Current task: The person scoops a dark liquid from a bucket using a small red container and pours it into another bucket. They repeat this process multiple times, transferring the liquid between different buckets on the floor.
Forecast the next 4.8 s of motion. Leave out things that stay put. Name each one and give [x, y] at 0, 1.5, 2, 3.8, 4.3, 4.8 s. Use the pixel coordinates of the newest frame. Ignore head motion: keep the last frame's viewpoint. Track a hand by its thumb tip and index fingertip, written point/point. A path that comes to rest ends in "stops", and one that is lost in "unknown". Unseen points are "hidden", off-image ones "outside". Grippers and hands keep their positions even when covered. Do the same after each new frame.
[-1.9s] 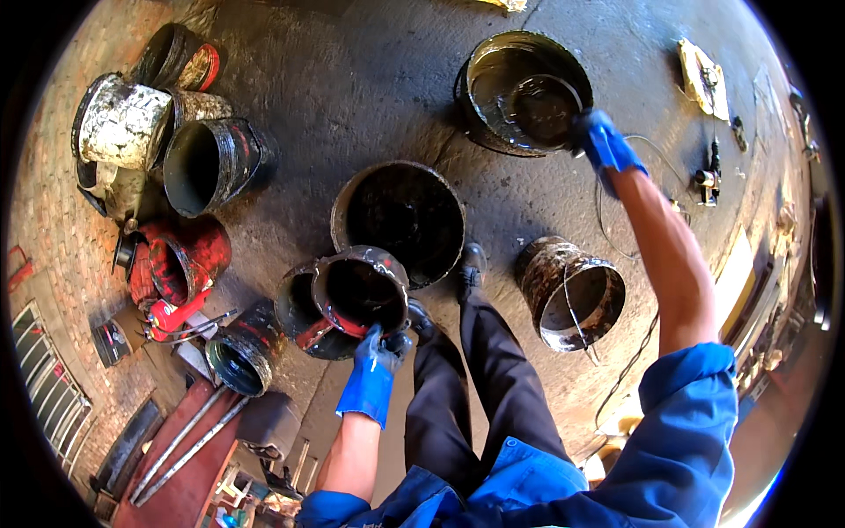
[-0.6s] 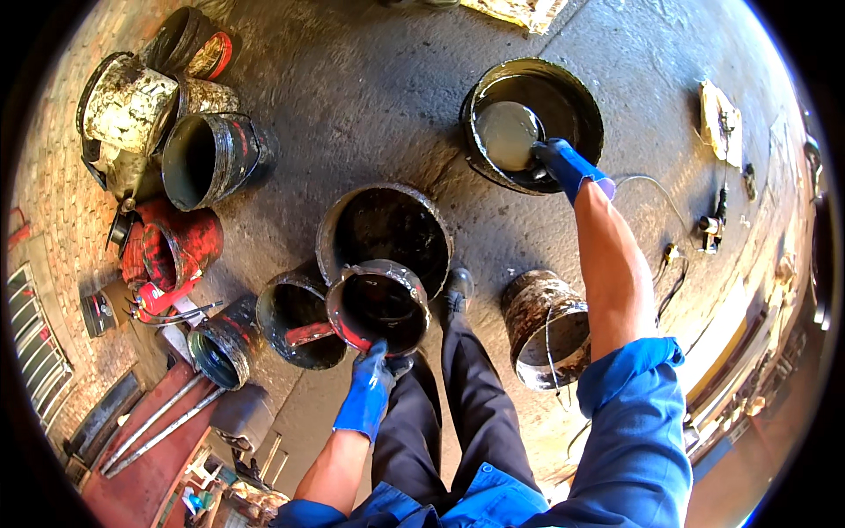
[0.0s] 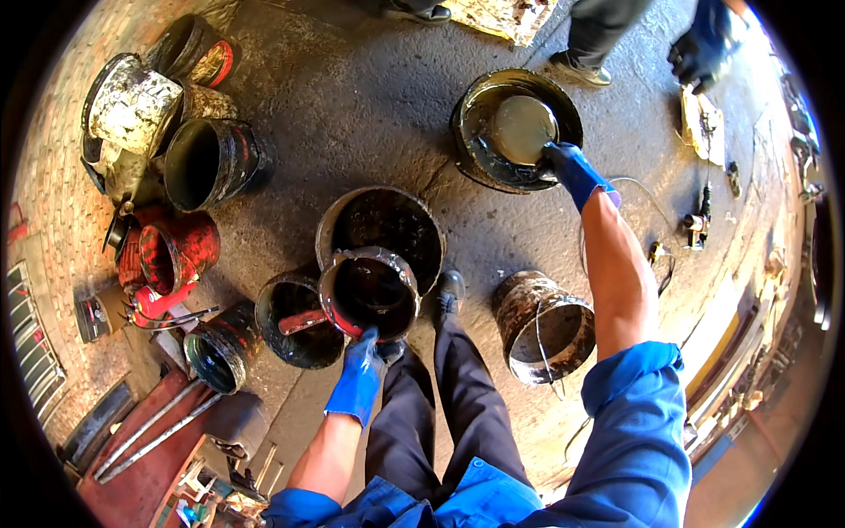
red ladle with handle: [370, 293] [312, 330] [307, 328] [326, 326] [332, 325] [357, 323]
small oily metal scoop: [523, 129] [373, 277] [374, 282] [402, 247] [383, 275] [387, 265]
left hand: [374, 327]/[379, 322] [324, 361]/[331, 361] [318, 360]/[330, 359] [338, 355]/[349, 352] [338, 356]/[346, 357] [353, 358]/[361, 352]
right hand: [541, 147]/[538, 154] [393, 304]/[392, 307] [399, 315]/[379, 311] [417, 276]/[414, 277] [398, 274]/[395, 265] [400, 261]/[407, 250]

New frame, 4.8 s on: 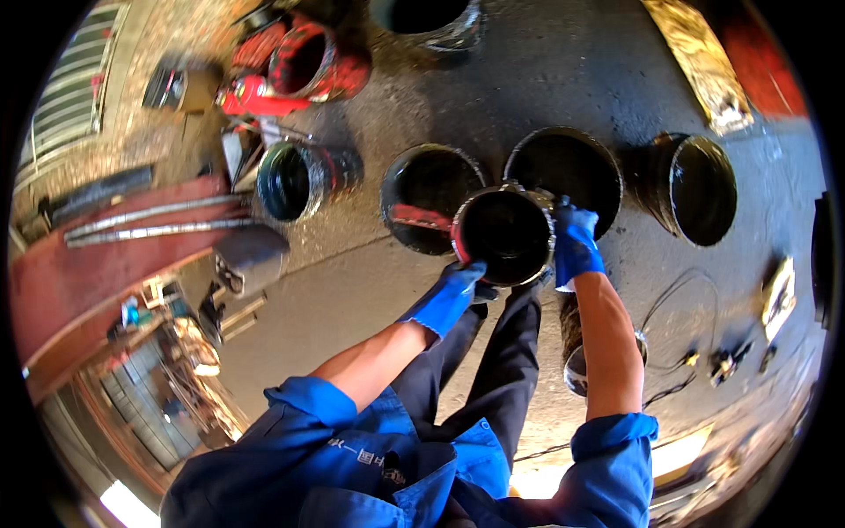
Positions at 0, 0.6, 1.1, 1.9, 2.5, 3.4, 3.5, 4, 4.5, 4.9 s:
red ladle with handle: [503, 236] [490, 243] [500, 237] [508, 249] [513, 244] [511, 240] [503, 244] [447, 254] [420, 260] [390, 264]
small oily metal scoop: [541, 207] [576, 205] [706, 204] [658, 193] [663, 181] [676, 211] [654, 214] [553, 216] [560, 186] [512, 200]
left hand: [479, 265]/[485, 264] [477, 275]/[482, 271] [489, 267]/[492, 268] [502, 278]/[498, 273] [505, 277]/[502, 270] [500, 274]/[501, 271] [491, 275]/[493, 276] [440, 288]/[441, 281] [414, 293]/[418, 287] [388, 292]/[395, 286]
right hand: [557, 212]/[564, 206] [597, 221]/[595, 223] [717, 220]/[714, 224] [675, 211]/[676, 208] [676, 197]/[672, 204] [692, 228]/[686, 233] [671, 230]/[665, 234] [571, 232]/[572, 238] [551, 180]/[568, 185] [517, 196]/[530, 196]

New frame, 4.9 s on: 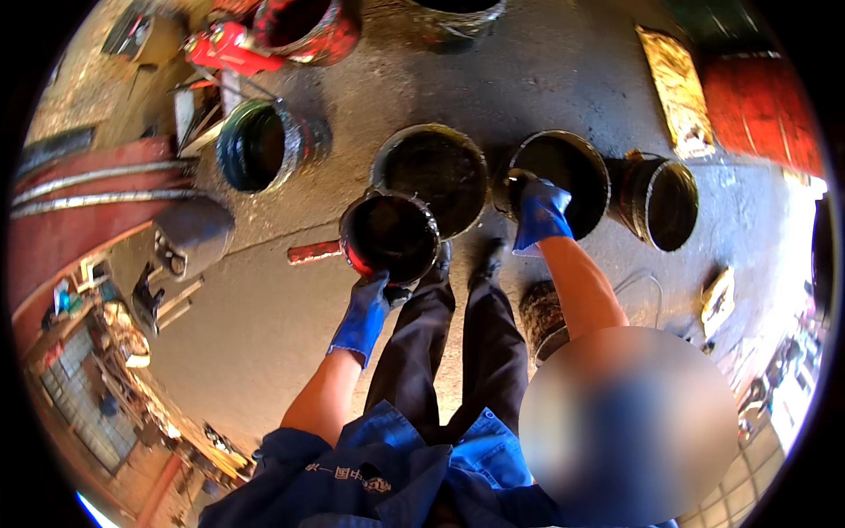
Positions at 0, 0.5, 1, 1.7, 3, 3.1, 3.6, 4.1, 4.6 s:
red ladle with handle: [389, 238] [399, 242] [373, 239] [310, 256] [306, 251] [301, 252] [303, 252] [325, 241] [332, 234]
small oily metal scoop: [518, 189] [533, 188] [557, 197] [448, 182] [420, 187] [413, 189] [416, 185] [517, 195] [555, 192]
left hand: [387, 269]/[391, 263] [395, 278]/[405, 273] [362, 273]/[373, 271] [312, 283]/[319, 278] [312, 278]/[314, 276] [308, 279]/[310, 278] [310, 280]/[315, 279] [331, 269]/[347, 271] [330, 265]/[346, 260]
right hand: [525, 186]/[534, 188] [538, 193]/[549, 193] [579, 209]/[580, 215] [462, 189]/[469, 185] [450, 189]/[454, 189] [436, 184]/[436, 189] [442, 185]/[439, 187] [540, 218]/[540, 215] [563, 206]/[572, 202]

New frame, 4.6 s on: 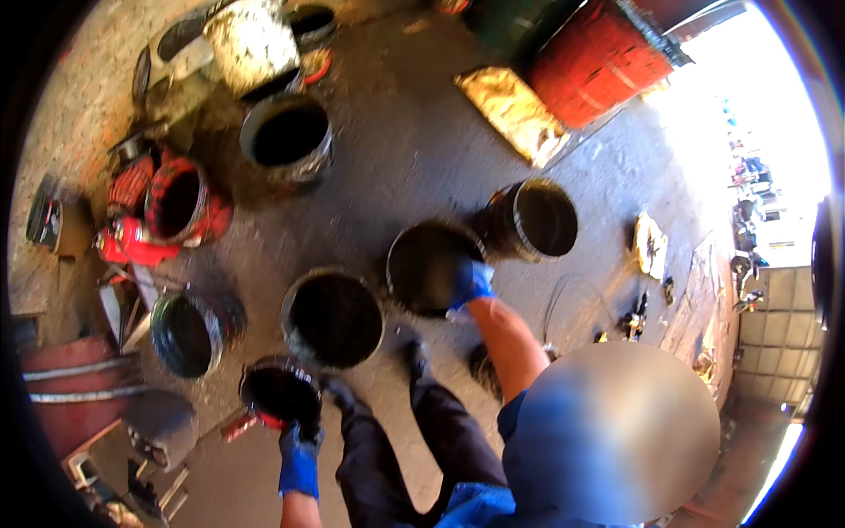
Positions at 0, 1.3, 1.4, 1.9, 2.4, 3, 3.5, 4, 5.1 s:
red ladle with handle: [280, 393] [285, 398] [287, 396] [301, 393] [312, 382] [326, 339] [274, 359] [196, 371] [203, 335]
small oily metal scoop: [442, 277] [423, 289] [425, 284] [434, 285] [432, 292] [452, 290] [467, 279] [445, 275] [363, 317]
left hand: [290, 419]/[301, 410] [296, 422]/[297, 415] [298, 420]/[299, 414] [309, 418]/[313, 410] [318, 408]/[325, 403] [333, 371]/[345, 370] [285, 390]/[297, 388] [207, 399]/[216, 395] [197, 353]/[198, 357]
right hand: [454, 285]/[461, 277] [427, 273]/[442, 275] [428, 280]/[446, 275] [444, 287]/[451, 277] [444, 302]/[441, 309] [464, 308]/[456, 307] [467, 303]/[459, 302] [453, 304]/[446, 296] [378, 341]/[375, 342]

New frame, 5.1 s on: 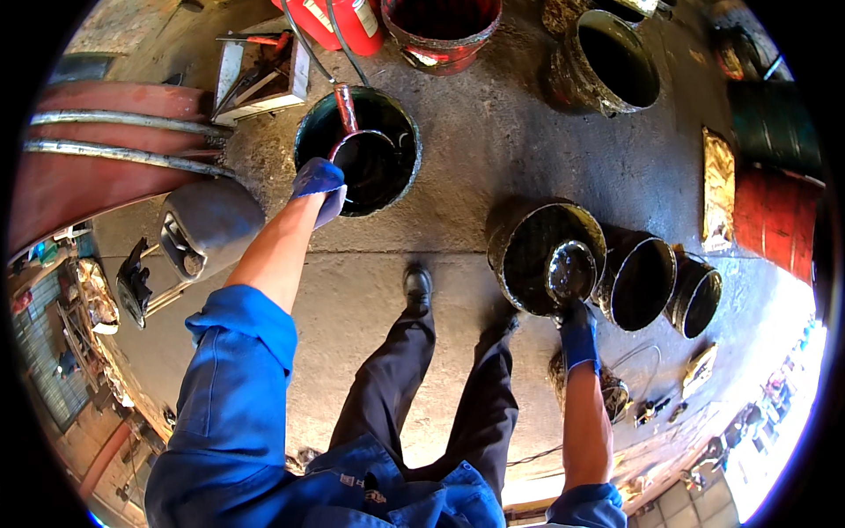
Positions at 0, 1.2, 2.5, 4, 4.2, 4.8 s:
small oily metal scoop: [570, 272] [626, 242] [614, 47] [616, 20] [617, 16] [605, 9]
left hand: [337, 178]/[334, 182] [237, 343]/[241, 342] [230, 359]/[234, 361] [223, 379]/[226, 382] stops
right hand: [570, 303]/[564, 301] [635, 271]/[623, 274] [623, 69]/[612, 71] [630, 34]/[624, 33] [629, 26]/[624, 26] [623, 11]/[618, 14]

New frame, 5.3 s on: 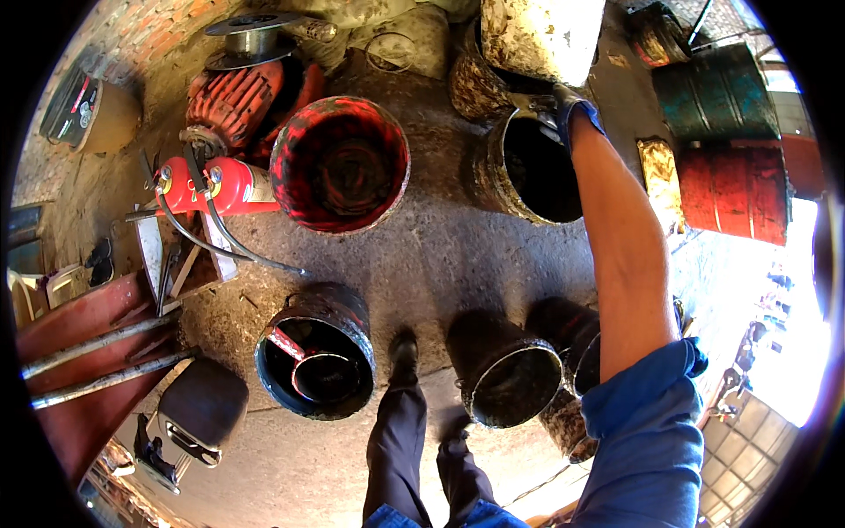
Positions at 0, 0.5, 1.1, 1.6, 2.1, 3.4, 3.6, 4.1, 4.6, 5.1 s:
stained bucket with wire handle: [568, 428] [568, 428] [568, 428] [568, 428] [568, 428] [568, 428] [567, 426] [574, 432] [599, 455] [615, 464]
left hand: outside [276, 527]/outside [263, 518]/[264, 519] [227, 486]/[231, 488] [320, 459]/[331, 449] [605, 458]/[598, 451] [593, 452]/[590, 450] [603, 453]/[601, 459] [627, 485]/[624, 493] [648, 499]/[641, 503]
right hand: [556, 91]/[547, 98] [557, 90]/[548, 104] [606, 172]/[579, 169] [591, 397]/[579, 390] [617, 483]/[614, 477] [647, 464]/[644, 458] [641, 445]/[637, 440] [636, 435]/[630, 431] [597, 425]/[589, 421] [577, 424]/[566, 422]

